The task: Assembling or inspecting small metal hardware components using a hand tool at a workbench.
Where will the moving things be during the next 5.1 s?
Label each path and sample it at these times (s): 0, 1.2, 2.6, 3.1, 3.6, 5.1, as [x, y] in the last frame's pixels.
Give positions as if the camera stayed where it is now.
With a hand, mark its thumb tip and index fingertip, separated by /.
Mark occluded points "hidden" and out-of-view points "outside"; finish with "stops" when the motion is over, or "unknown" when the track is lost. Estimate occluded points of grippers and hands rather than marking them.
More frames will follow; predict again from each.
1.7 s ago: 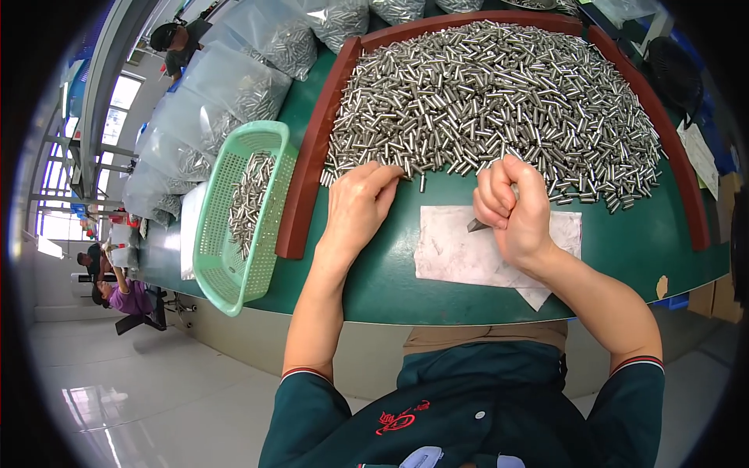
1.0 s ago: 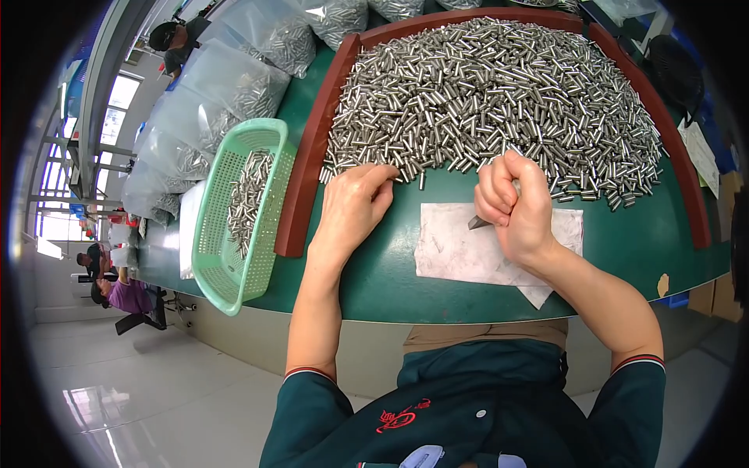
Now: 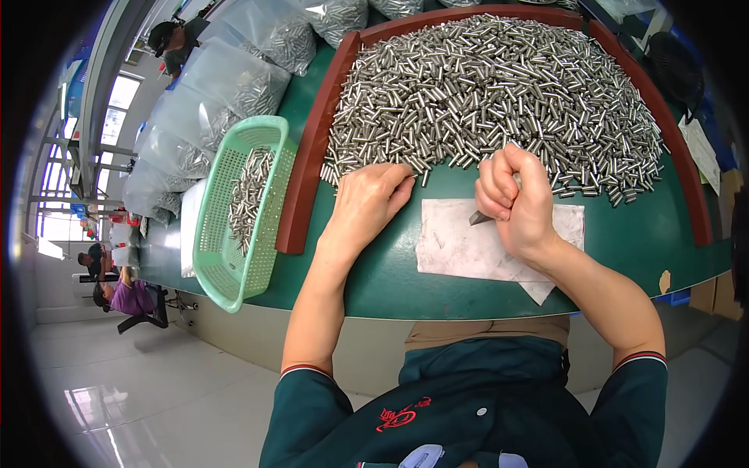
pointed metal hand tool: [479, 218] [490, 223] [493, 220] [495, 221] [494, 221] [488, 219]
small steel pin: hidden [455, 230] [464, 229] [466, 227] [467, 227] [434, 188]
left hand: [405, 184]/[404, 177] [456, 234]/[451, 229] [463, 239]/[459, 226] [461, 235]/[460, 227] [462, 235]/[460, 226] [429, 185]/[433, 193]
right hand: [503, 152]/[515, 191] [509, 158]/[524, 202] [513, 154]/[523, 204] [515, 156]/[524, 204] [516, 158]/[524, 207] [512, 170]/[522, 215]

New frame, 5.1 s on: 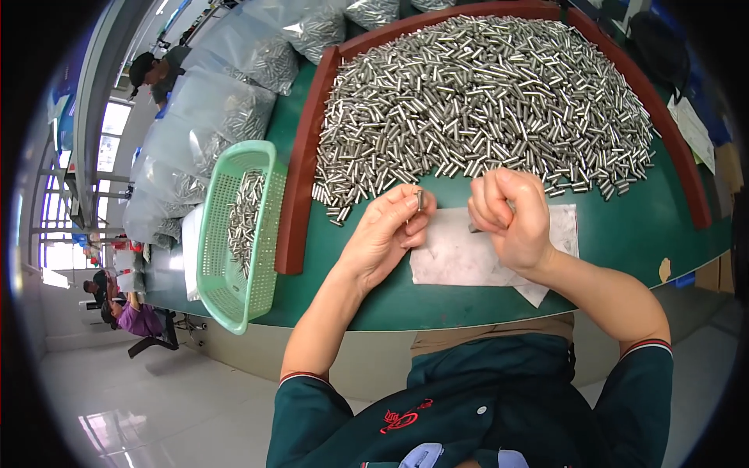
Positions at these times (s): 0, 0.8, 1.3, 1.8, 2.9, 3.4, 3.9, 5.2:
pointed metal hand tool: [474, 228] [468, 234] hidden hidden [470, 229] [465, 234] hidden [460, 234]
small steel pin: [420, 200] [402, 191] hidden hidden hidden hidden hidden hidden
small steel pin: hidden hidden [411, 188] [412, 195] [452, 235] [453, 236] [453, 237] hidden
left hand: [414, 198]/[420, 205] [390, 183]/[413, 187] [397, 198]/[403, 185] [403, 198]/[403, 192] [447, 240]/[442, 237] [445, 240]/[437, 239] [444, 243]/[437, 242] [389, 191]/[377, 189]

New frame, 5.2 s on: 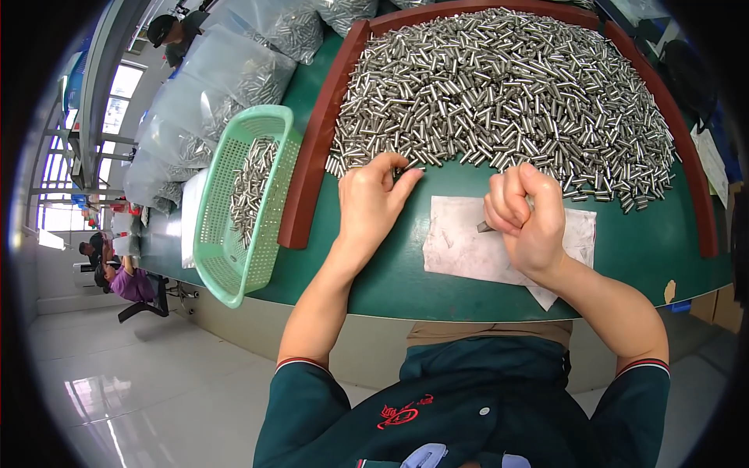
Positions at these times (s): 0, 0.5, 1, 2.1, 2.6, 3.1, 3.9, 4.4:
small steel pin: [414, 170] [422, 175] [428, 178] [419, 163] [421, 166] [415, 164] hidden hidden
left hand: [409, 173]/[396, 171] [413, 182]/[411, 175] [424, 183]/[424, 174] [408, 157]/[414, 170] [407, 161]/[431, 167] [400, 159]/[430, 168] [406, 169]/[410, 162] [415, 179]/[417, 173]

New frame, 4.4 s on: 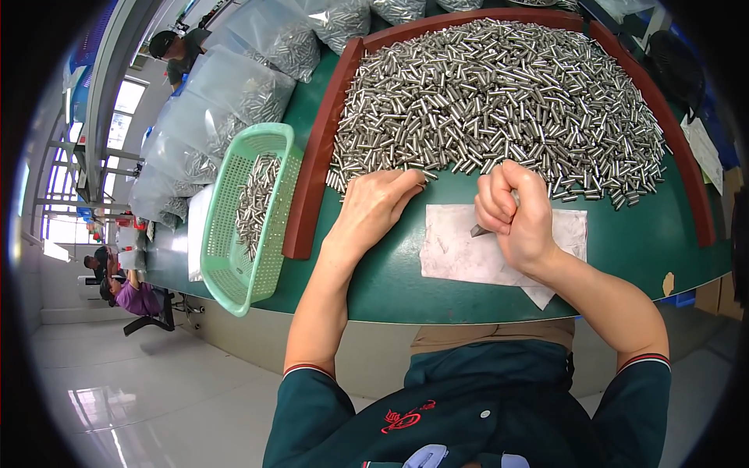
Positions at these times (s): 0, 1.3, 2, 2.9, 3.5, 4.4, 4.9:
small steel pin: [423, 183] [418, 177] [456, 225] [458, 238] stops
left hand: [411, 189]/[412, 182] [416, 184]/[413, 173] [450, 232]/[447, 226] [459, 244]/[447, 236] stops
right hand: [501, 165]/[513, 211] [502, 160]/[513, 207] [503, 162]/[512, 207] [513, 176]/[516, 224] [495, 181]/[503, 225] [513, 167]/[518, 214] unknown

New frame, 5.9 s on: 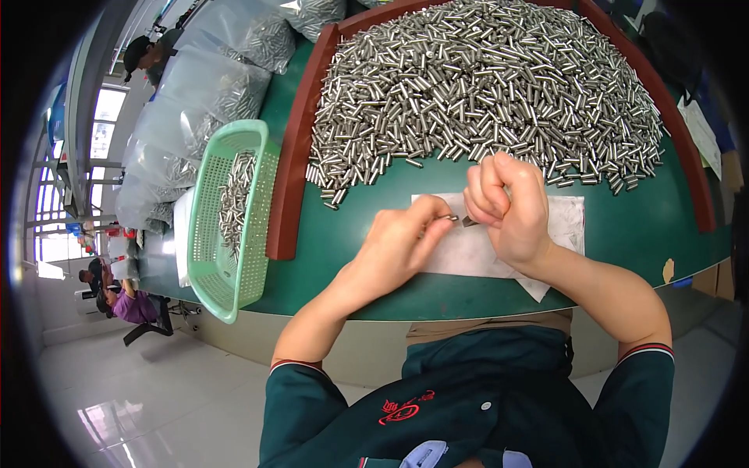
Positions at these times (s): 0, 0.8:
left hand: [440, 219]/[437, 213] [342, 153]/[365, 163]

